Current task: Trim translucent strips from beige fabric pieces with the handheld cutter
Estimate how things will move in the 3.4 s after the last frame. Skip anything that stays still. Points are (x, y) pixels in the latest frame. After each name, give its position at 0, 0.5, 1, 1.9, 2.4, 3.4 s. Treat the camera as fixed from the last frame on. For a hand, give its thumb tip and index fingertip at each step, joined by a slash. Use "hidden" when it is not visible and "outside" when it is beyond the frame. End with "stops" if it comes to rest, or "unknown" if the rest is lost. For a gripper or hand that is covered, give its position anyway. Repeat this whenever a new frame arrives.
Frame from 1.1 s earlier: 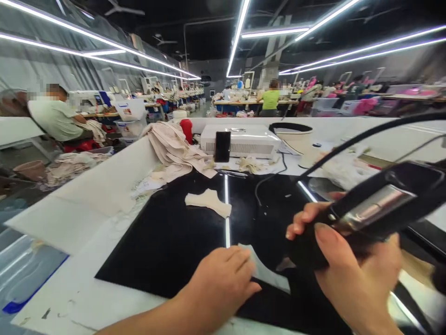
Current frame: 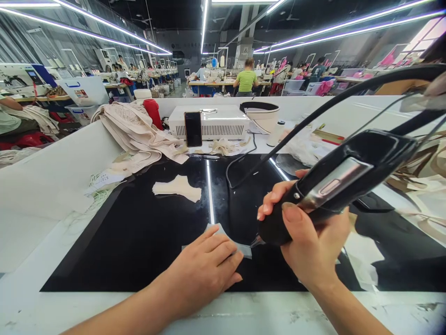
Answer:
left hand: (242, 276)/(243, 259) (246, 276)/(248, 253) stops
right hand: (281, 201)/(299, 177) (284, 202)/(301, 179) (285, 202)/(302, 176) (284, 198)/(301, 175) (286, 195)/(306, 191) (283, 200)/(299, 197)

